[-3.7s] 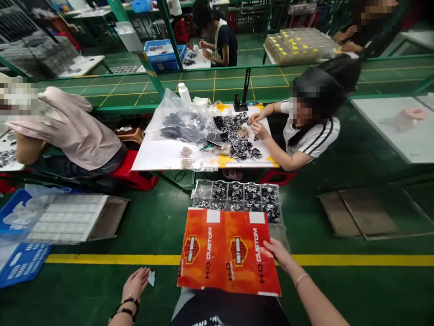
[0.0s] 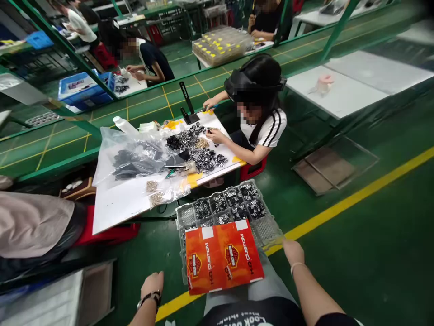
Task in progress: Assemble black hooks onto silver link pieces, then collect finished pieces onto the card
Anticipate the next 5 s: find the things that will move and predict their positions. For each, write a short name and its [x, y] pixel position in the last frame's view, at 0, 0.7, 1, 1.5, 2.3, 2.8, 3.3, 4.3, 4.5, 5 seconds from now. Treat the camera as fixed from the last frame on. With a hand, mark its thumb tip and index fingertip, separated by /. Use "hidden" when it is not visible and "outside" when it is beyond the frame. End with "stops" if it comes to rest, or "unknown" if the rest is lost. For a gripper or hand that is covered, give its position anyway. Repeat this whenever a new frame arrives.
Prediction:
left hand: [168, 270]/[163, 272] [233, 224]/[227, 218] [231, 222]/[226, 215] [238, 203]/[233, 192] [240, 198]/[238, 191] stops
right hand: [281, 241]/[283, 247] [246, 236]/[247, 237] [253, 221]/[256, 223] [244, 203]/[246, 198] [243, 202]/[243, 201] [243, 195]/[241, 197] [246, 193]/[242, 196] [254, 205]/[250, 204] stops

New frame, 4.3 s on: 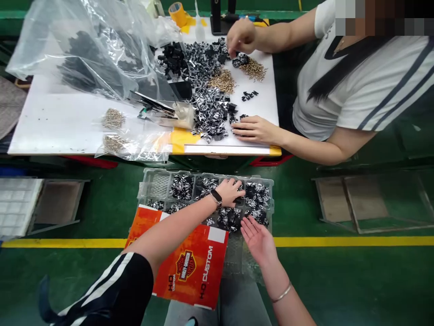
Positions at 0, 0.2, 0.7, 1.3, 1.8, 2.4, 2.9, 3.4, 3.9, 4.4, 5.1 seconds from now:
handful of black and silver hook pieces: hidden hidden hidden hidden hidden hidden hidden hidden [226, 196] [185, 239] [170, 255]
left hand: [238, 201]/[242, 191] [238, 202]/[242, 192] [237, 203]/[241, 193] [237, 203]/[240, 193] [237, 202]/[241, 192] [237, 203]/[241, 193] [237, 202]/[240, 193] [237, 201]/[239, 193] [237, 205]/[239, 196] [187, 249]/[187, 241] [172, 274]/[179, 261]
right hand: [255, 222]/[250, 216] [254, 225]/[249, 219] [252, 224]/[247, 219] [245, 198]/[246, 192] [244, 199]/[247, 194] [246, 201]/[248, 197] [249, 200]/[251, 195] [256, 212]/[259, 208] [254, 219]/[256, 212] [206, 258]/[206, 252] [179, 264]/[182, 253]

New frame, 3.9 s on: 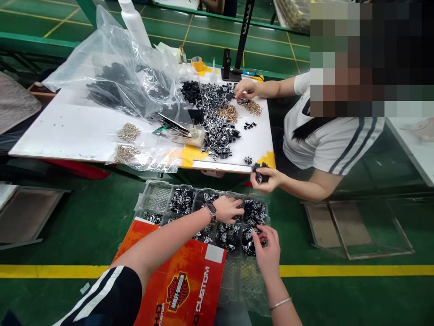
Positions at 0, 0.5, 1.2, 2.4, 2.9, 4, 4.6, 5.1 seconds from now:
handful of black and silver hook pieces: [227, 212] [183, 257] [165, 277] [162, 282] [168, 282] stops
left hand: [238, 220]/[240, 211] [187, 266]/[187, 257] [165, 299]/[174, 284] [177, 261]/[183, 242] [241, 215]/[244, 204] [238, 216]/[241, 208] stops
right hand: [255, 233]/[257, 227] [206, 277]/[206, 271] [174, 287]/[178, 274] [231, 232]/[236, 227] [260, 231]/[260, 227] [249, 244]/[250, 240] [236, 255]/[237, 248] [247, 239]/[248, 232]

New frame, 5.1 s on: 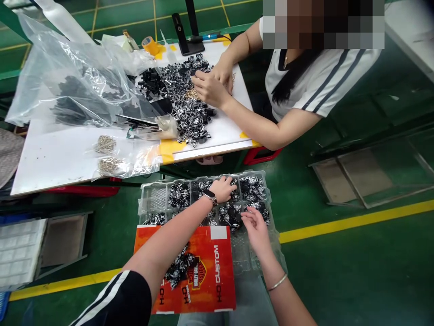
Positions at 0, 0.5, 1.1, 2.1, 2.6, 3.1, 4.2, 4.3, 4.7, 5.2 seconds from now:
handful of black and silver hook pieces: [227, 191] [228, 188] [200, 242] [189, 268] hidden hidden hidden hidden hidden hidden
left hand: [232, 194]/[234, 186] [233, 193]/[235, 187] [204, 250]/[208, 241] [191, 287]/[200, 266] [164, 245]/[162, 235] [140, 264]/[137, 260] [146, 250]/[146, 249] [148, 250]/[147, 248] stops
right hand: [244, 216]/[246, 209] [243, 208]/[246, 202] [224, 197]/[226, 190] [216, 197]/[217, 186] [217, 199]/[219, 191] [217, 201]/[218, 193] [220, 200]/[220, 191] [220, 200]/[220, 190] [220, 197]/[220, 189] [220, 195]/[221, 190]

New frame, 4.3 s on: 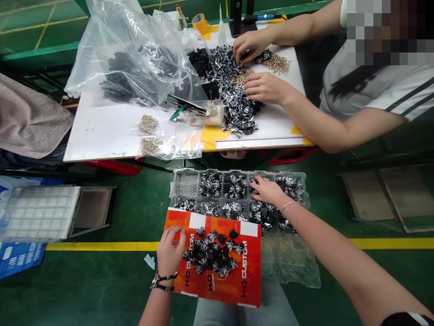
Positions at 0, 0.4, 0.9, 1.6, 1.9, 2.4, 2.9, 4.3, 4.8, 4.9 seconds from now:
handful of black and silver hook pieces: [259, 187] [259, 187] [262, 186] [217, 245] [215, 249] hidden hidden hidden hidden hidden
left hand: [184, 231]/[182, 229] [184, 230]/[183, 229] [183, 228]/[181, 228] [196, 227]/[195, 224] [199, 232]/[198, 226] [213, 244]/[217, 230] [215, 243]/[217, 232] [196, 242]/[196, 245] [223, 207]/[231, 213] [229, 204]/[238, 210]
right hand: [253, 194]/[253, 185] [253, 192]/[253, 184] [254, 190]/[256, 185] [212, 249]/[213, 240] [209, 254]/[208, 242] [222, 252]/[220, 240] [225, 248]/[225, 229] [229, 247]/[225, 233] [256, 188]/[258, 181] [250, 189]/[252, 179]

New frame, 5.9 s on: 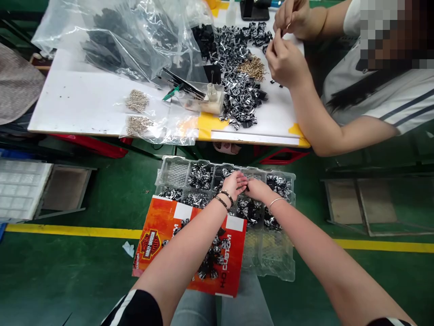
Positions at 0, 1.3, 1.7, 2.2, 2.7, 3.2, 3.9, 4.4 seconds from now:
left hand: [240, 171]/[243, 173] [211, 234]/[217, 220] [238, 229]/[242, 216] [260, 214]/[260, 202] [254, 202]/[254, 194] [237, 185]/[239, 173] [234, 186]/[238, 174] [232, 188]/[237, 176]
right hand: [243, 189]/[246, 185] [241, 214]/[243, 200] [241, 215]/[244, 202] [257, 215]/[257, 202] [260, 215]/[263, 202] [255, 220]/[258, 207] [239, 257]/[241, 244] [230, 253]/[232, 240]

